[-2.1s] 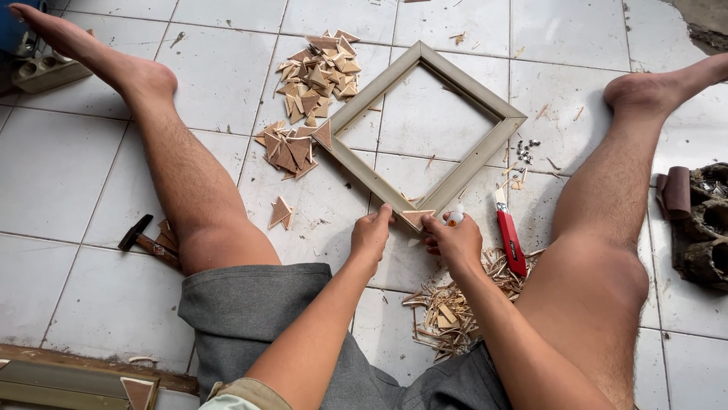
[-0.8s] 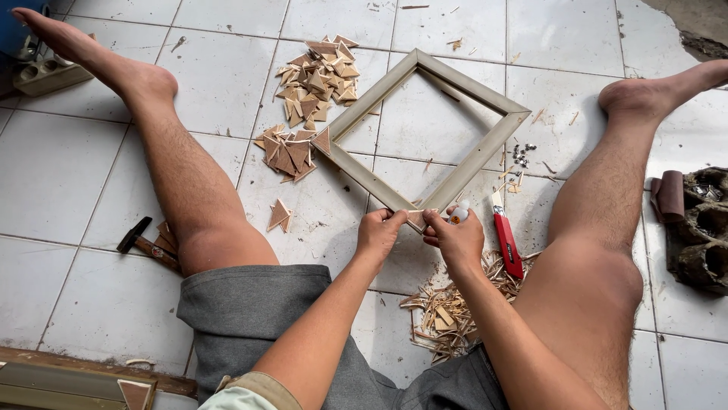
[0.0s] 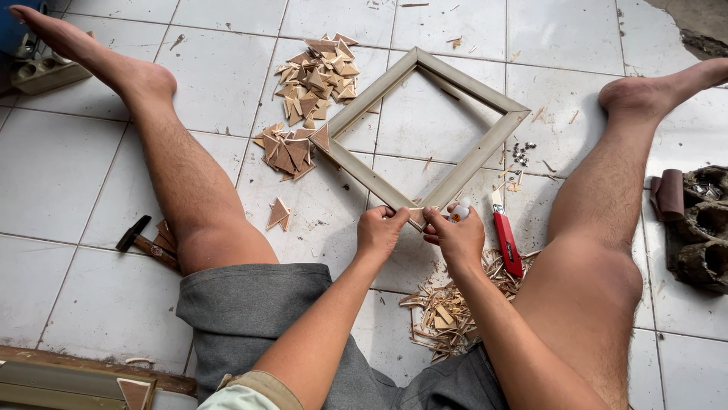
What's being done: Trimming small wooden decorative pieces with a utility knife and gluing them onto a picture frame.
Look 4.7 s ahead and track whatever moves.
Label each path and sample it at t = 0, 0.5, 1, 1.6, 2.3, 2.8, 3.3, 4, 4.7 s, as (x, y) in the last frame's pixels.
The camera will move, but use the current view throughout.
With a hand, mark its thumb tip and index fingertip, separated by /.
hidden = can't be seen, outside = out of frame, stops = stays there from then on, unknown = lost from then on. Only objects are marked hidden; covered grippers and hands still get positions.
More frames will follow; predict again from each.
small white glue bottle: (461, 210) (462, 209) (463, 208) (468, 209) (465, 208) (464, 210) (464, 208) (465, 207) (476, 207)
left hand: (408, 214)/(402, 224) (408, 211)/(402, 221) (419, 217)/(405, 219) (366, 199)/(376, 216) (406, 208)/(406, 219) (408, 211)/(405, 224) (402, 204)/(404, 222) (410, 214)/(404, 225) (415, 213)/(410, 221)
right hand: (429, 207)/(449, 211) (430, 206)/(450, 210) (432, 204)/(453, 209) (435, 203)/(456, 208) (433, 203)/(454, 208) (432, 207)/(452, 210) (431, 207)/(453, 210) (436, 206)/(453, 211) (450, 198)/(462, 205)

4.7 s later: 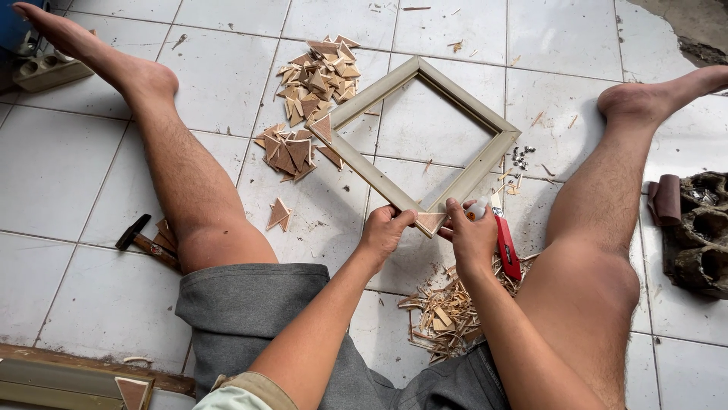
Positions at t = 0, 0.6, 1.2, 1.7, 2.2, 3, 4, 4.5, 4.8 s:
grey-green picture frame: (415, 145) (440, 151) (449, 151) (449, 151) (449, 152) (442, 141) (411, 138) (417, 139) (417, 139)
small white glue bottle: (478, 210) (517, 202) (514, 204) (517, 204) (515, 204) (496, 204) (444, 228) (466, 226) (470, 222)
brown wooden triangle with pale edges: (429, 221) (415, 223) (414, 222) (416, 223) (414, 222) (381, 202) (317, 115) stops
left hand: (417, 214)/(411, 223) (398, 215)/(398, 224) (408, 209)/(397, 220) (398, 195)/(394, 223) (401, 199)/(395, 221) (417, 193)/(421, 225) (303, 202)/(286, 200) (292, 221)/(269, 207) (287, 211)/(286, 210)
right hand: (452, 200)/(464, 207) (482, 181)/(504, 195) (485, 182)/(505, 197) (488, 184)/(507, 199) (486, 184)/(505, 199) (470, 186)/(482, 202) (424, 223)/(434, 232) (439, 224)/(450, 232) (441, 219)/(453, 228)

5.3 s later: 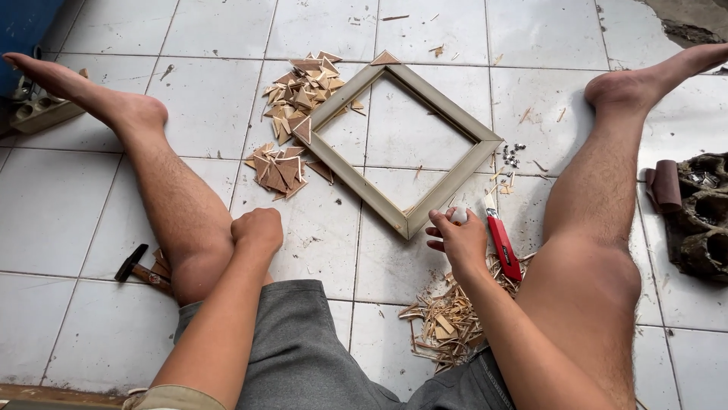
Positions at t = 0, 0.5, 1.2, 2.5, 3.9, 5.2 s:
grey-green picture frame: (397, 145) (417, 136) (408, 140) (398, 142) stops
small white glue bottle: (458, 215) (472, 216) (462, 219) (442, 216) (425, 235) (415, 235)
brown wooden triangle with pale edges: (303, 130) (320, 122) (310, 132) (304, 128) stops
brown wooden triangle with pale edges: hidden (290, 196) (279, 241) (406, 224) (389, 211) (376, 200)
left hand: (269, 235)/(267, 231) (287, 204)/(284, 207) (275, 239)/(260, 227) (406, 228)/(406, 217) (392, 221)/(385, 210) (378, 210)/(365, 213)
right hand: (433, 213)/(446, 221) (442, 211)/(455, 219) (433, 218)/(448, 225) (420, 222)/(434, 225) (418, 241)/(425, 243) (409, 241)/(416, 244)

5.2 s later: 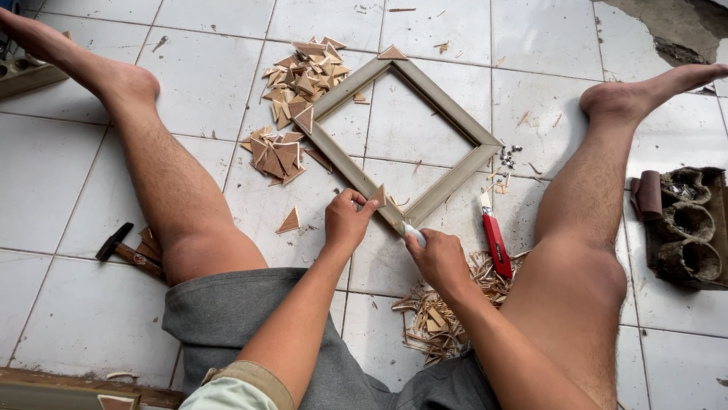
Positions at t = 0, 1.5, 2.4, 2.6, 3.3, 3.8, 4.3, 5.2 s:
small white glue bottle: (414, 235) (437, 216) (426, 218) (426, 217) (436, 219) (434, 215) (439, 216) (440, 218)
brown wooden triangle with pale edges: (378, 197) (407, 224) (400, 224) (400, 224) (403, 230) (405, 228) (402, 224) (402, 222)
left hand: (376, 208)/(363, 210) (393, 219)/(392, 223) (391, 216)/(391, 215) (392, 216)/(388, 212) (391, 219)/(399, 224) (403, 226)/(401, 227) (398, 223)/(388, 233) (401, 210)/(391, 230)
right hand: (409, 240)/(414, 243) (418, 217)/(420, 218) (408, 222)/(413, 217) (406, 221)/(414, 215) (409, 223)/(426, 228) (409, 224)/(427, 228) (412, 221)/(425, 230) (413, 215)/(429, 225)

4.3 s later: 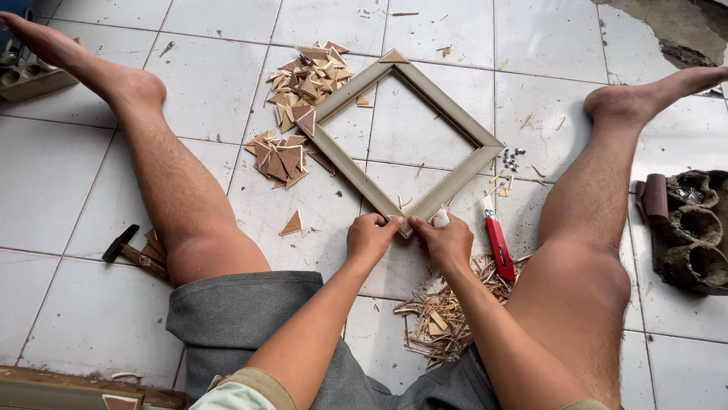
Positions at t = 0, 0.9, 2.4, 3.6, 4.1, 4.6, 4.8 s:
left hand: (399, 225)/(389, 234) (403, 211)/(393, 231) (405, 212)/(393, 227) (398, 210)/(389, 227) stops

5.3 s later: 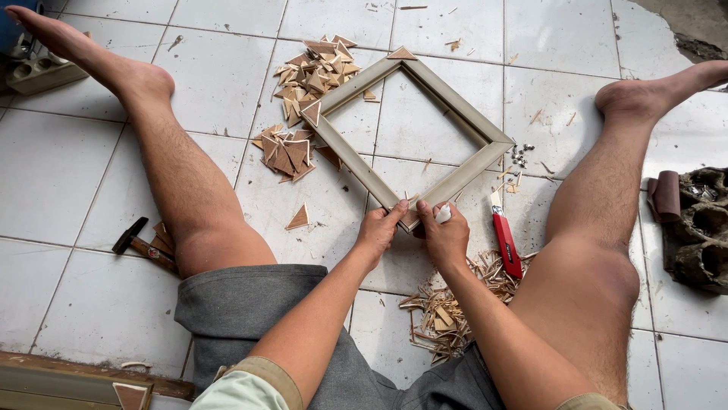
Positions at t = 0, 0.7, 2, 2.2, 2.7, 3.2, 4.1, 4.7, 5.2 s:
grey-green picture frame: (406, 137) (407, 137) (427, 143) (429, 142) (426, 142) (423, 135) stops
small white glue bottle: (442, 213) (441, 213) (484, 203) (486, 202) (482, 204) (465, 211) (396, 254) (390, 255) (390, 255)
brown wooden triangle with pale edges: (312, 112) (312, 113) (333, 106) (335, 105) (335, 102) (334, 93) stops
left hand: (406, 202)/(397, 222) (401, 198)/(394, 221) (401, 212)/(388, 220) (401, 210)/(390, 224) (399, 210)/(390, 218) (398, 212)/(393, 222) (365, 204)/(364, 201) (393, 215)/(383, 219) (393, 217)/(383, 220)
right hand: (416, 204)/(429, 221) (414, 203)/(427, 220) (472, 189)/(477, 205) (475, 189)/(479, 205) (467, 190)/(471, 205) (441, 203)/(451, 216) (391, 264)/(389, 250) (416, 299)/(415, 296) (427, 217)/(422, 212)

